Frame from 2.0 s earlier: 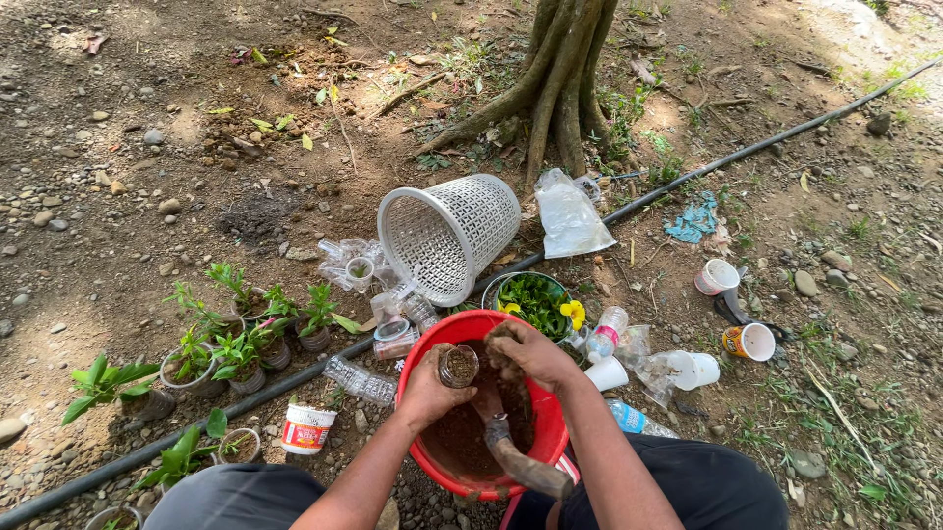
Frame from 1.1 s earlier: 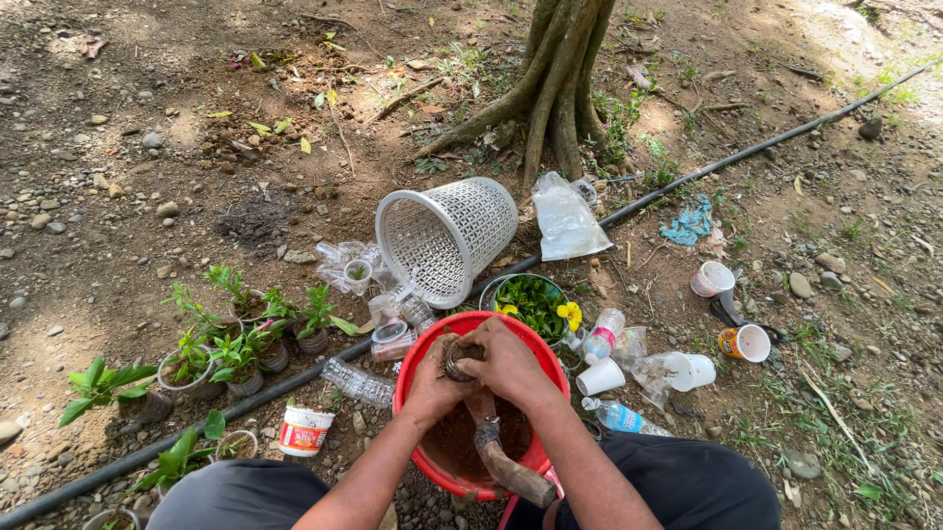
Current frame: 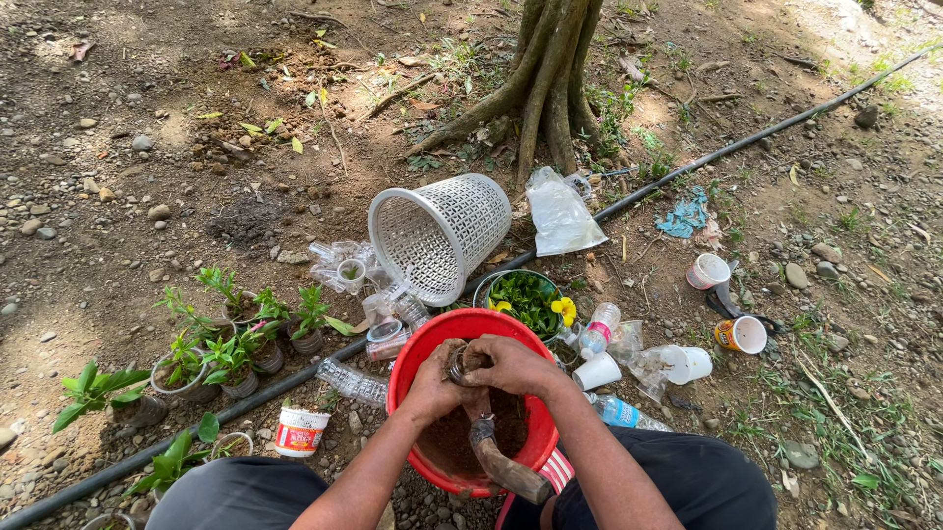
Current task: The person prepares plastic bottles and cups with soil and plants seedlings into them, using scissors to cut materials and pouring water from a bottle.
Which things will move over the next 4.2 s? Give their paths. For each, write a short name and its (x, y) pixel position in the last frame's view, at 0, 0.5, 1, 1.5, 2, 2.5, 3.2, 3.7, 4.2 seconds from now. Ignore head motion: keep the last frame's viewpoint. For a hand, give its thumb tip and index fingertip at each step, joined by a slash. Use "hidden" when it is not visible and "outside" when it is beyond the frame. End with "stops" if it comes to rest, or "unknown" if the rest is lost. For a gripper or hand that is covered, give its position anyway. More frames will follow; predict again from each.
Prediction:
cut plastic bottle pot filled with soil: (464, 365) (467, 352) (477, 341) (487, 324) (515, 321) (535, 323) (513, 308) (506, 298) (499, 291)
left hand: (482, 392)/(471, 348) (492, 374)/(472, 331) (501, 359)/(483, 321) (511, 343)/(489, 308) (539, 347)/(515, 299) (553, 355)/(536, 300) (534, 333)/(513, 289) (523, 323)/(501, 277) (518, 314)/(492, 270)
right hand: (469, 383)/(469, 364) (482, 340)/(485, 330) (480, 338)/(486, 326) (514, 302)/(518, 299) (513, 321)/(516, 304) (541, 309)/(543, 312) (536, 278)/(526, 289) (530, 335)/(520, 326) (534, 311)/(533, 309)

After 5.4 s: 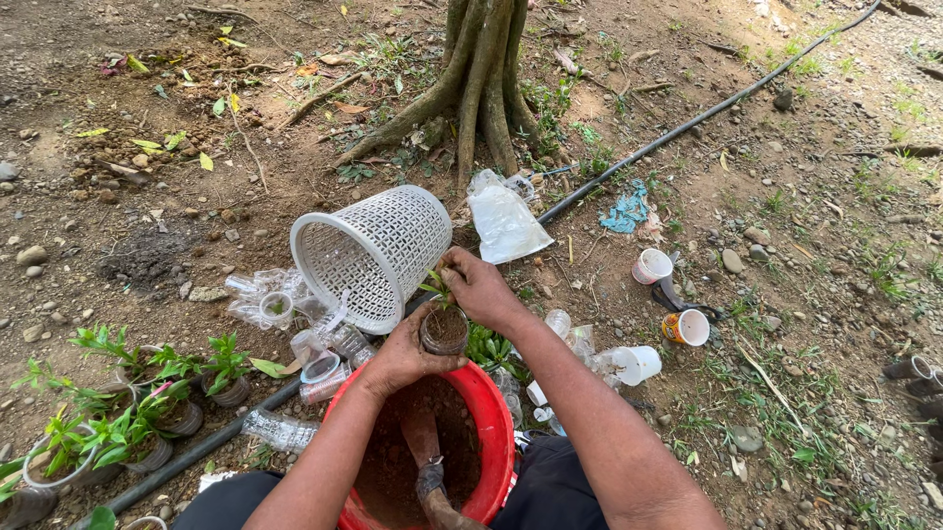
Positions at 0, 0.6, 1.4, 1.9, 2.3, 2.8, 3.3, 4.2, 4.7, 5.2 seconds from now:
cut plastic bottle pot filled with soil: (443, 331) (402, 318) (373, 339) (382, 341) (383, 341) (380, 342) (386, 344) stops
green leafy seedling: hidden hidden (444, 237) (408, 267) (400, 275) (391, 286) (401, 290) (411, 295) (415, 293) (408, 292)
left hand: (462, 363)/(449, 305) (428, 348)/(411, 298) (402, 364)/(376, 314) (409, 363)/(382, 310) (411, 358)/(386, 310) (413, 358)/(387, 310) (416, 363)/(395, 316) stops
right hand: (444, 273)/(441, 271) (458, 277)/(451, 262) (425, 277)/(419, 281) (388, 313)/(388, 304) (382, 322)/(387, 304) (377, 333)/(375, 309) (382, 336)/(392, 308) (396, 334)/(403, 311) stops

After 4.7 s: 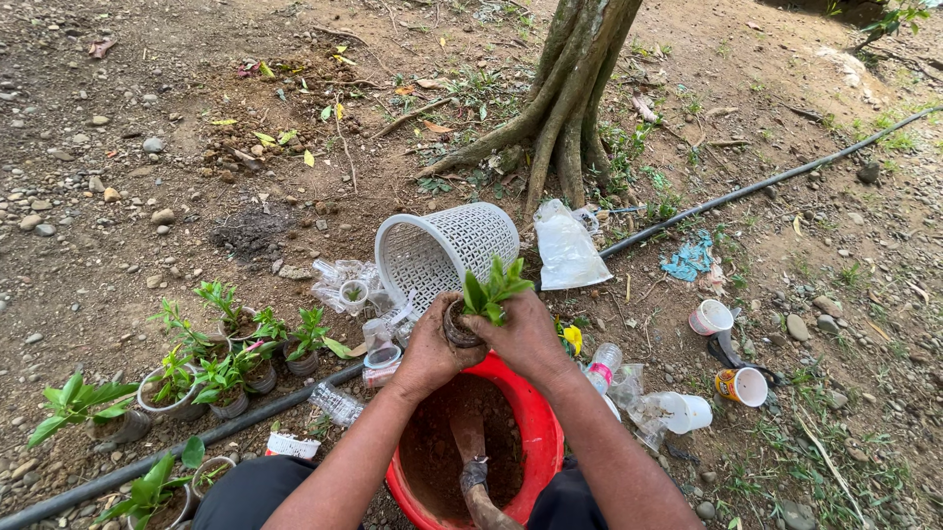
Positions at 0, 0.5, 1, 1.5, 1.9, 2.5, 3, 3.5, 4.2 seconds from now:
cut plastic bottle pot filled with soil: (463, 327) (466, 332) (469, 334) (472, 338) (474, 337) (465, 327) (472, 348) (476, 354) (441, 344)
green leafy seedling: (494, 290) (487, 288) (508, 303) (507, 304) (506, 301) (503, 294) (507, 318) (510, 324) (450, 294)
left hand: (487, 348)/(471, 302) (488, 350)/(473, 303) (494, 354)/(475, 307) (495, 363)/(473, 312) (494, 360)/(475, 314) (484, 353)/(470, 298) (486, 375)/(482, 321) (486, 383)/(480, 328) (457, 366)/(441, 320)
right hand: (468, 324)/(477, 301) (471, 323)/(476, 304) (478, 332)/(484, 293) (476, 339)/(475, 307) (489, 328)/(485, 316) (489, 309)/(484, 311) (490, 342)/(483, 326) (475, 333)/(480, 329) (421, 487)/(424, 484)

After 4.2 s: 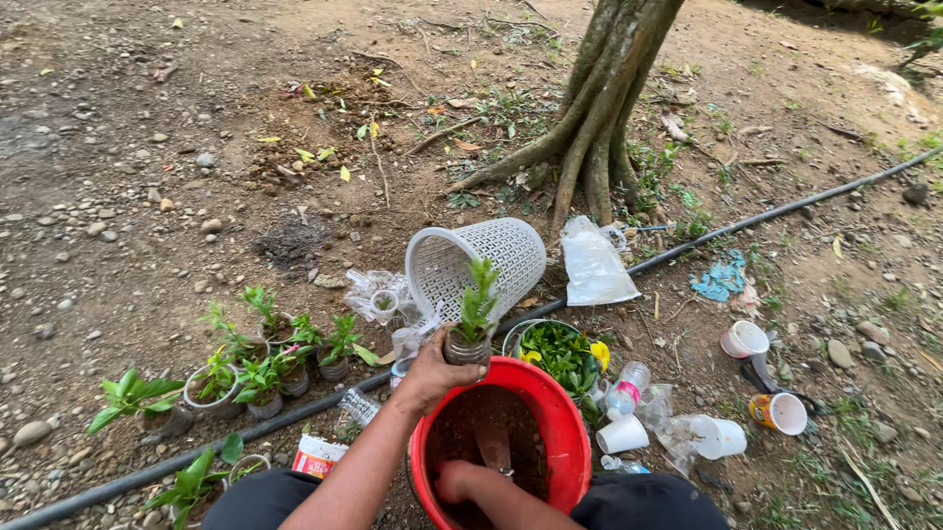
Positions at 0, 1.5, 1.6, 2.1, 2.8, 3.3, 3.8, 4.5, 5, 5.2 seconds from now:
cut plastic bottle pot filled with soil: (467, 349) (451, 360) (451, 363) (448, 360) (439, 370) (319, 375) (175, 416) (242, 398) (330, 342) (341, 319)
green leafy seedling: (477, 300) (471, 301) (490, 296) (488, 302) (457, 329) (337, 329) (186, 364) (246, 371) (339, 315) (345, 293)
left hand: (483, 370)/(467, 325) (476, 373)/(444, 341) (479, 381)/(442, 339) (475, 380)/(442, 339) (472, 382)/(440, 327) (337, 330)/(353, 324) (228, 365)/(242, 347) (229, 413)/(230, 409) (304, 401)/(303, 396) (322, 379)/(321, 370)
right hand: (441, 493)/(444, 490) (463, 331)/(463, 343) (462, 320)/(461, 330) (459, 324)/(458, 320) (472, 338)/(450, 343) (368, 319)/(348, 326) (233, 363)/(224, 374) (291, 388)/(292, 385) (367, 345)/(376, 341) (367, 323)/(377, 315)

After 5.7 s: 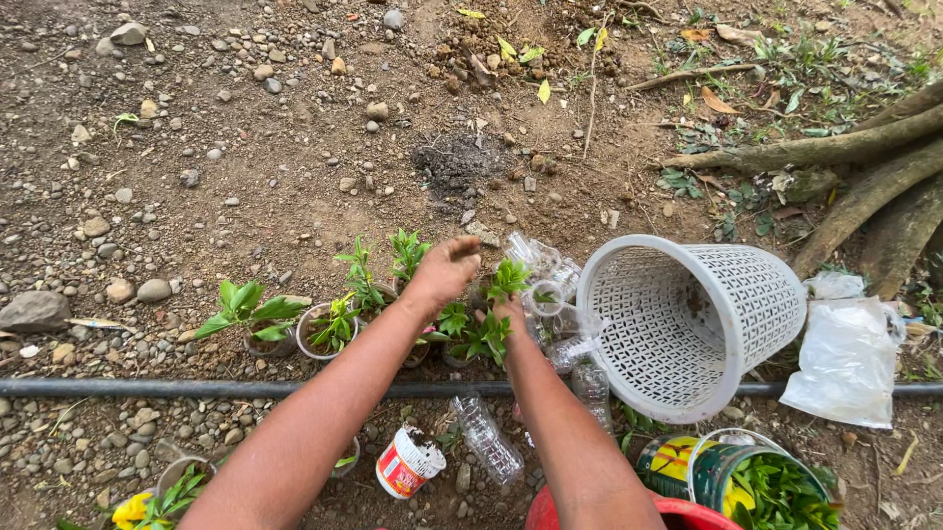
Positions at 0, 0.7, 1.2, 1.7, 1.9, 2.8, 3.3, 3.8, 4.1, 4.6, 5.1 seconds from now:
cut plastic bottle pot filled with soil: (492, 299) (466, 284) stops
green leafy seedling: (507, 278) (478, 261) (479, 249) (481, 259) stops
small clear plastic cup: hidden hidden hidden hidden hidden hidden hidden hidden hidden (522, 265) (534, 292)
clear plastic cup with blue rim: (533, 357) (533, 357) (533, 357) (533, 357) (533, 357) (525, 349) (521, 345) (538, 367) (597, 425) (584, 445) (570, 467)
ribbed clear plastic bottle: (486, 437) (486, 437) (486, 437) (486, 437) (486, 437) (486, 437) (494, 445) (525, 459) (530, 460) (533, 459) (539, 477)
clear plastic cup with white rim: (545, 299) (545, 299) (545, 299) (541, 294) (548, 294) (548, 346) hidden hidden hidden hidden hidden
left hand: (476, 263)/(475, 243) (459, 259)/(458, 244) (482, 271)/(483, 255) (517, 300)/(518, 283) (523, 307)/(525, 291) (536, 359)/(534, 343) (501, 413)/(494, 381) (519, 453)/(530, 407) (525, 456)/(535, 398) (521, 458)/(538, 411) (542, 397)/(530, 372)
right hand: (486, 290)/(497, 280) (464, 284)/(477, 269) (485, 279)/(484, 276) (546, 286)/(547, 284) (544, 311)/(546, 296) (552, 370)/(553, 340) (535, 365)/(517, 345) (547, 358)/(541, 346) (589, 401)/(592, 388) (516, 282)/(516, 278) (569, 302)/(560, 293)

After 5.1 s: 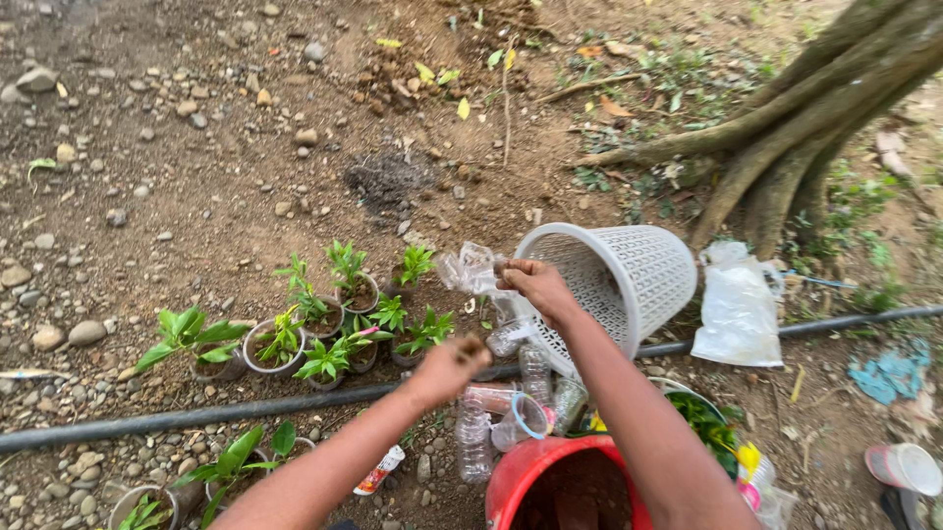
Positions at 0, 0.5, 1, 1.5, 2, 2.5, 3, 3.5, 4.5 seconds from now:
small clear plastic cup: (474, 269) (556, 349) (703, 444) (732, 464) (686, 492) (669, 510) (645, 483) (650, 495) (665, 527)
left hand: (489, 362)/(478, 343) (566, 334)/(548, 329) (721, 448)/(697, 400) (768, 478)/(771, 481) (722, 484)/(708, 472) (697, 480)/(693, 484) (676, 463)/(674, 459) (690, 484)/(679, 467) outside/(696, 504)
right hand: (506, 274)/(497, 268) (597, 360)/(582, 338) (758, 468)/(751, 443) outside outside/(686, 520) outside outside outside outside

